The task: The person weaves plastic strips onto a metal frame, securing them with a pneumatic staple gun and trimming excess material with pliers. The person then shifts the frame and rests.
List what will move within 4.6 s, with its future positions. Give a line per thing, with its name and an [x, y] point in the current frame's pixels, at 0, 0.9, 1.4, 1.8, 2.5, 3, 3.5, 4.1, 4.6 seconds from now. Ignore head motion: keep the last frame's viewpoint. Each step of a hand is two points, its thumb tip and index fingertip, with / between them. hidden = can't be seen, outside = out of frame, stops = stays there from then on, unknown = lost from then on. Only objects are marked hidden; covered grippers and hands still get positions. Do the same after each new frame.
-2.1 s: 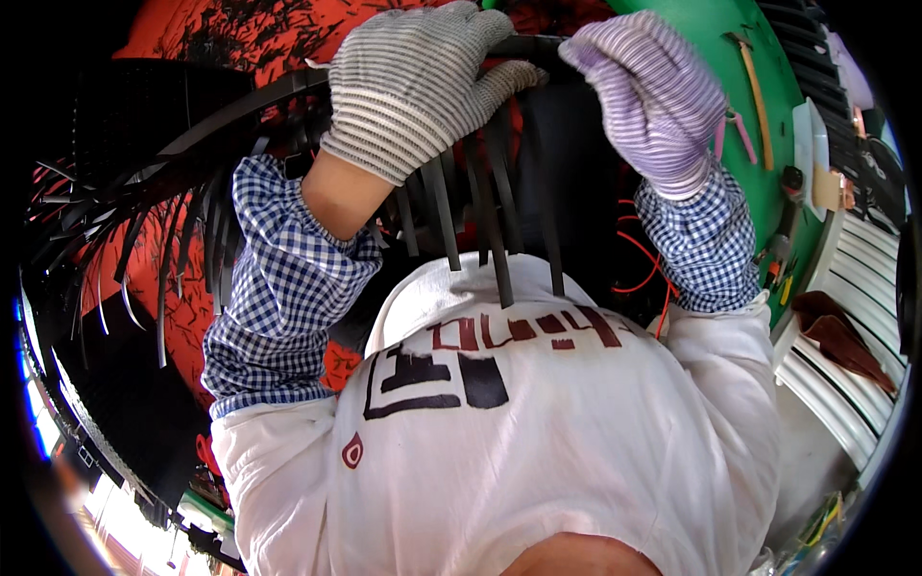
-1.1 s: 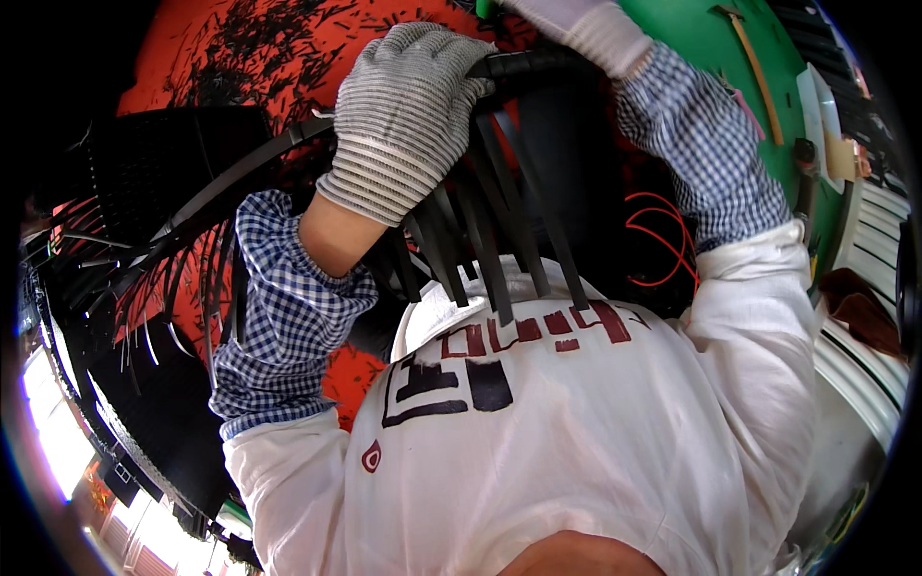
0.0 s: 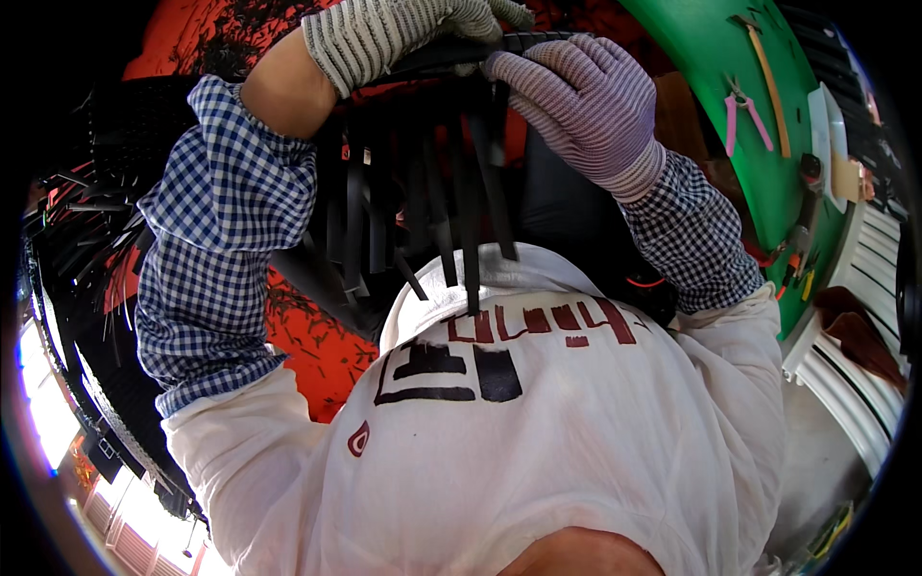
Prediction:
black frame woven with plastic strips: [411, 144] [443, 135] [457, 121] [433, 102] [405, 106] [407, 81] [420, 76] stops
grey pneumatic staple gun: [808, 202] [808, 202] [808, 202] [808, 202] [833, 187] [814, 90] [590, 94] [562, 101] [550, 100]
left hand: [502, 34]/[528, 28] [519, 27]/outside [524, 23]/[493, 7] [480, 27]/[477, 13] outside outside outside outside outside
right hand: [520, 86]/[497, 58] [550, 68]/[551, 41] outside [758, 60]/[771, 56] [826, 194]/[838, 194] [775, 116]/[783, 97] [577, 160]/[602, 61] [565, 156]/[584, 70] [563, 144]/[573, 77]

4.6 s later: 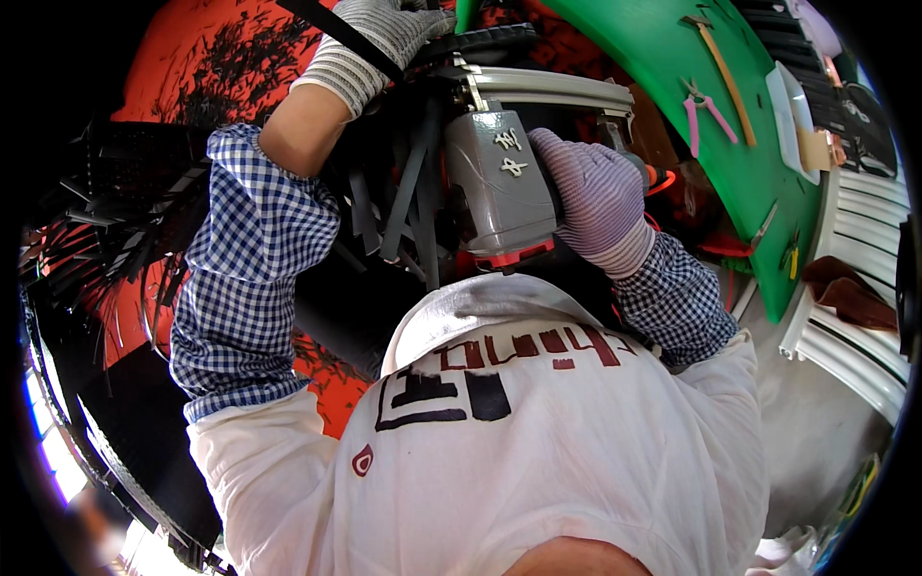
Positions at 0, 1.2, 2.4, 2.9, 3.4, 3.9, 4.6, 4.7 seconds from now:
black frame woven with plastic strips: [396, 144] [391, 151] [385, 185] [409, 168] [413, 175] [411, 203] [431, 216] [436, 213]
grey pneumatic staple gun: [504, 170] [761, 147] stops
pink-handled pliers: [700, 112] [700, 112] [607, 23] [673, 71] [708, 105] stops
left hand: [438, 23]/[410, 28] [441, 66]/[401, 47] [447, 84]/[406, 35] [439, 70]/[417, 42] [451, 76]/[437, 45] [470, 92]/[435, 66] [456, 100]/[461, 67] [458, 96]/[462, 64]
right hand: [528, 188]/[529, 129] [679, 110]/[703, 76] [591, 41]/outside [652, 64]/[664, 33] [479, 96]/[461, 69] [481, 20]/[468, 28] [441, 66]/[457, 78] [465, 1]/[467, 12]

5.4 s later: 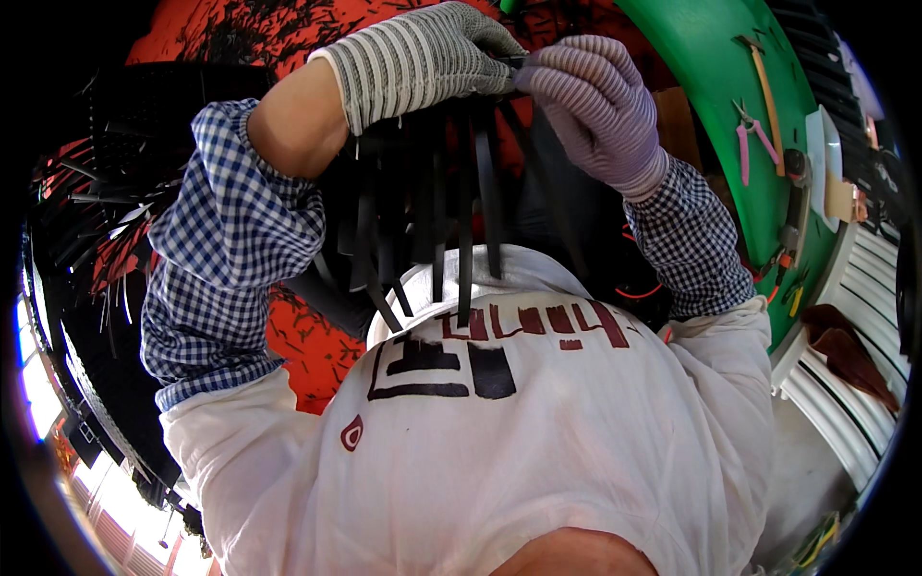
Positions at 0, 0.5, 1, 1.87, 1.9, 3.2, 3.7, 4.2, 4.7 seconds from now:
black frame woven with plastic strips: [425, 151] [413, 156] [414, 153] [436, 157] [436, 157] [429, 80] [395, 104] [406, 108] [414, 103]
grey pneumatic staple gun: [795, 194] [795, 194] [795, 194] [795, 194] [795, 194] [797, 193] [870, 172] [561, 158] [537, 159]
left hand: [517, 81]/[517, 73] [501, 65]/[510, 62] [502, 52]/[492, 22] [493, 47]/[471, 15] [492, 47]/[468, 15] outside outside outside outside
right hand: [532, 100]/[520, 71] [510, 82]/[492, 68] [539, 67]/[539, 47] outside outside [780, 196]/[801, 191] [832, 180]/[829, 175] [581, 202]/[600, 107] [560, 202]/[569, 120]

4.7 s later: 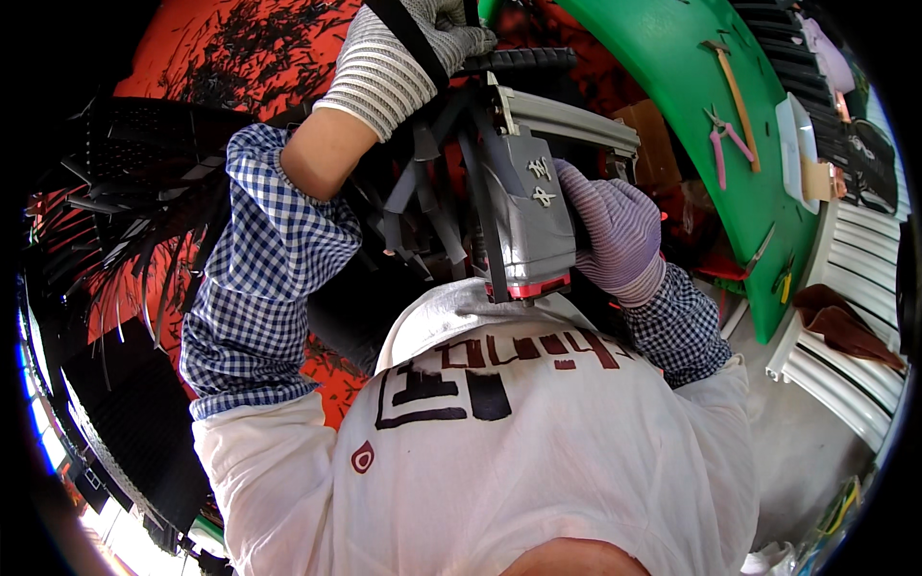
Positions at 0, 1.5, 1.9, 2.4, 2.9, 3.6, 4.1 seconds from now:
black frame woven with plastic strips: [418, 151] [420, 143] [402, 152] [407, 162] [399, 169] [396, 164] [401, 175]
grey pneumatic staple gun: [530, 199] [672, 169] [779, 185] stops
pink-handled pliers: [723, 141] [723, 141] [723, 141] [722, 133] [523, 33] [689, 75] [712, 110]
left hand: [482, 40]/[459, 36] [478, 33]/[453, 35] [454, 78]/[421, 42] [470, 85]/[433, 35] [471, 80]/[429, 30] [452, 56]/[435, 26] [455, 70]/[439, 46]
right hand: [553, 230]/[555, 157] [663, 200]/[688, 151] [759, 195]/[777, 203] [711, 147]/[727, 116] [563, 69]/[524, 7] [673, 78]/[688, 48] [561, 74]/[561, 29]

